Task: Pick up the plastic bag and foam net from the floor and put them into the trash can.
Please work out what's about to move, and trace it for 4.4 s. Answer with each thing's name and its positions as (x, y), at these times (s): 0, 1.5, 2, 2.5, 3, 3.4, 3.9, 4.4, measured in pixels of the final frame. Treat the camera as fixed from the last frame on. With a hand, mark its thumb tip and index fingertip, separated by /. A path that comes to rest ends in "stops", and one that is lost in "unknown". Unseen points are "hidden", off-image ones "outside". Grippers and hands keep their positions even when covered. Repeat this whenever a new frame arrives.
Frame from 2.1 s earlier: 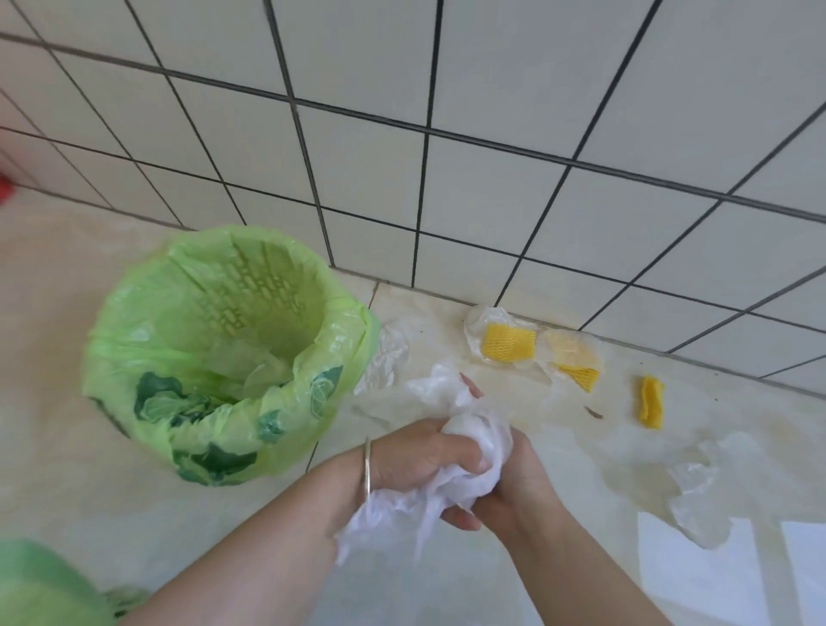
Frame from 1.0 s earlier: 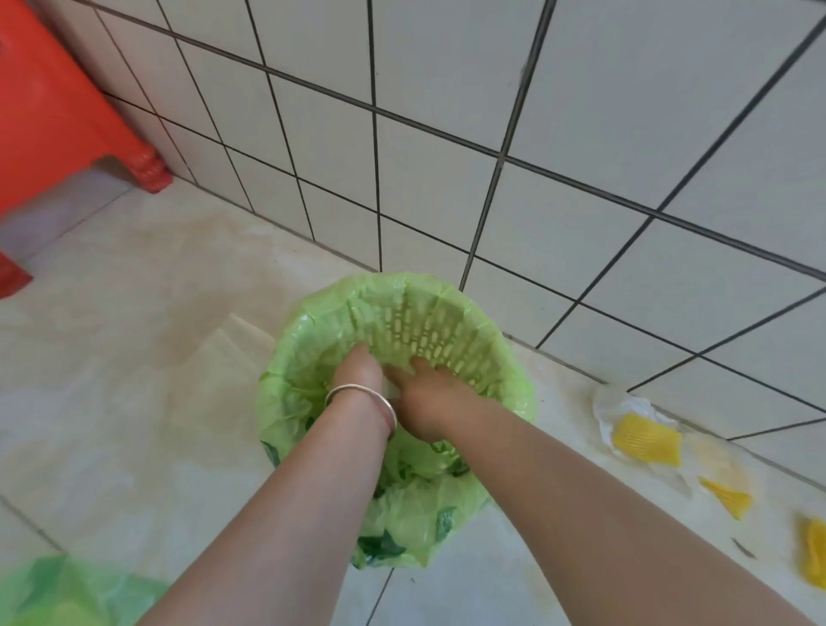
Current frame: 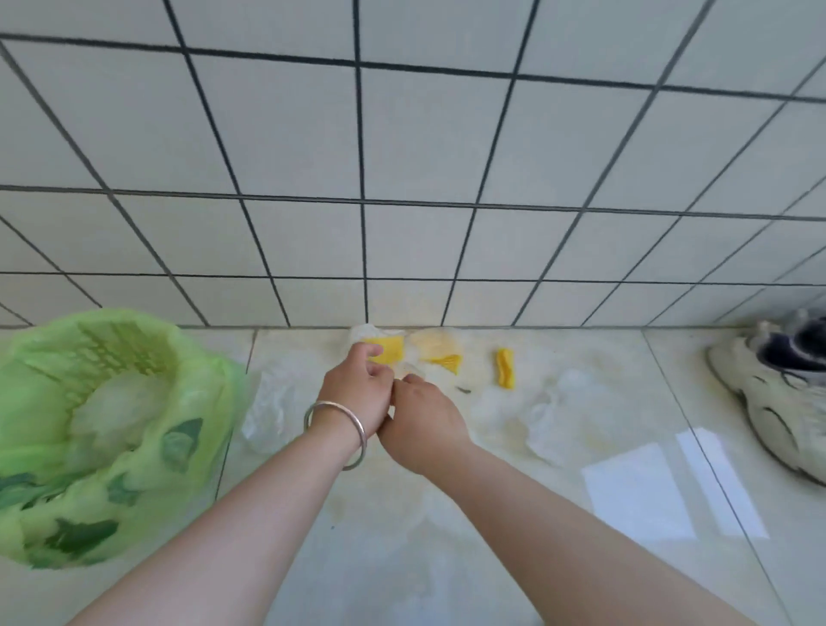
yellow foam net on white plastic wrap: (383, 348) (378, 366) (376, 402) (379, 417) (297, 422) (306, 455) (396, 392) (429, 381)
narrow yellow foam net: (505, 368) (505, 368) (496, 386) (500, 408) (457, 394) (442, 417) (451, 388) (454, 365)
small clear plastic bag: (268, 408) (268, 408) (268, 408) (268, 408) (268, 408) (309, 440) (404, 379) (434, 369)
thin transparent plastic bag: (561, 416) (561, 416) (523, 381) (501, 405) hidden hidden hidden hidden
left hand: (383, 368)/(385, 349) (418, 375)/(403, 371) (407, 417)/(393, 406) (386, 430)/(384, 429) (316, 416)/(283, 374) (319, 440)/(302, 448) (407, 384)/(403, 394) (442, 374)/(435, 364)
right hand: (383, 407)/(381, 393) (544, 381)/(540, 349) (494, 398)/(496, 387) (500, 416)/(504, 394) (460, 404)/(450, 389) (446, 427)/(433, 415) (455, 396)/(443, 377) (449, 371)/(451, 347)

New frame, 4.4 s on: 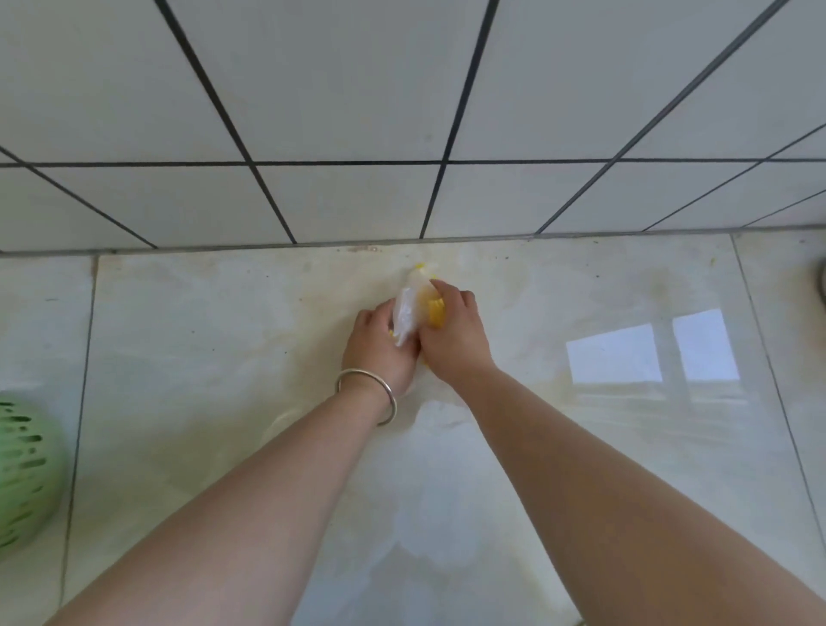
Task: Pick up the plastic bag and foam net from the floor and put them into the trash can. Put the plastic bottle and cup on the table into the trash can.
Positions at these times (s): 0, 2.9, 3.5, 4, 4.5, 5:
right hand: (428, 321)/(432, 276) outside unknown

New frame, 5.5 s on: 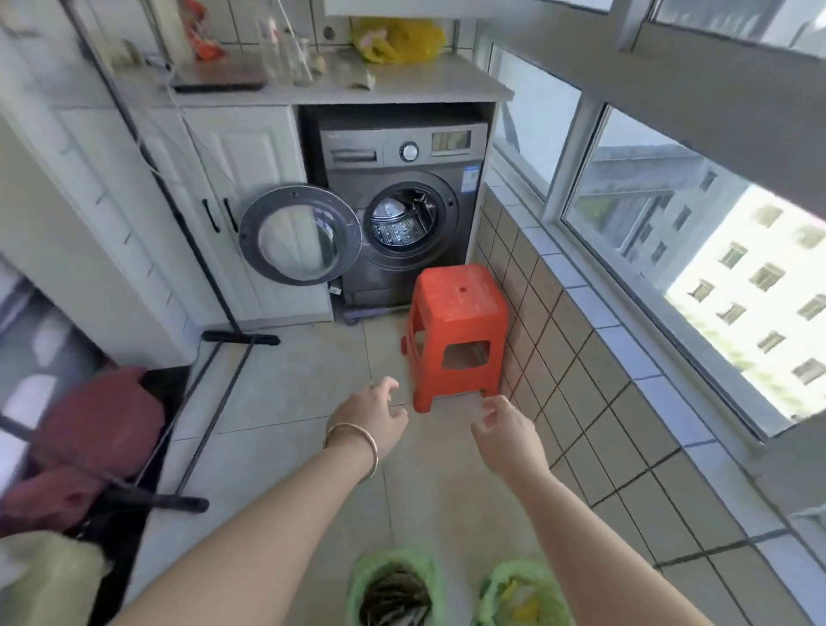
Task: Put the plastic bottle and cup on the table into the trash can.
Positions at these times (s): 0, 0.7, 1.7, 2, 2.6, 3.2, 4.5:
clear plastic bottle with white cap: (270, 49) (270, 49) (270, 49) (270, 49) (270, 37) (282, 36) (466, 376)
clear plastic cup with straw: (301, 62) (301, 62) (301, 62) (301, 62) (302, 65) (307, 50) (431, 415)
left hand: (401, 402)/(398, 382) (139, 308)/(123, 290) (198, 118)/(189, 108) (230, 94)/(223, 88) (274, 50)/(257, 34) (288, 43)/(284, 41) (440, 383)/(471, 369)
right hand: (483, 419)/(480, 402) (195, 302)/(223, 280) (242, 125)/(258, 122) (267, 106)/(282, 103) (290, 65)/(319, 60) (290, 54)/(316, 41) (419, 390)/(440, 431)

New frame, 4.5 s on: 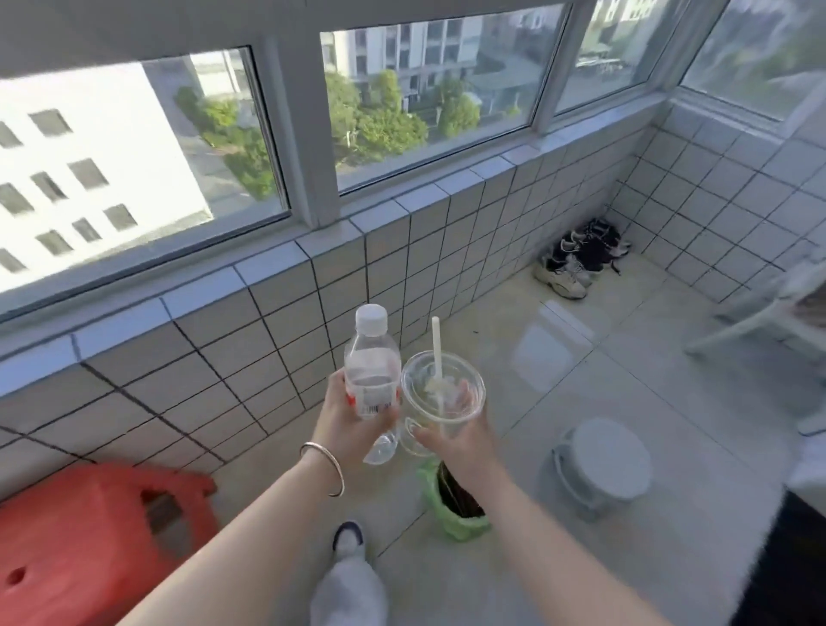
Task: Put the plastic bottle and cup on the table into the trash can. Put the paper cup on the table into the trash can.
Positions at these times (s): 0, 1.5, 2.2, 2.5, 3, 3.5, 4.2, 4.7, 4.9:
clear plastic bottle with white cap: (373, 383) (404, 334) hidden hidden hidden hidden hidden hidden hidden
left hand: (400, 405)/(366, 379) (388, 351)/(386, 346) outside unknown
right hand: (412, 432)/(449, 389) (401, 347)/(403, 345) outside outside unknown

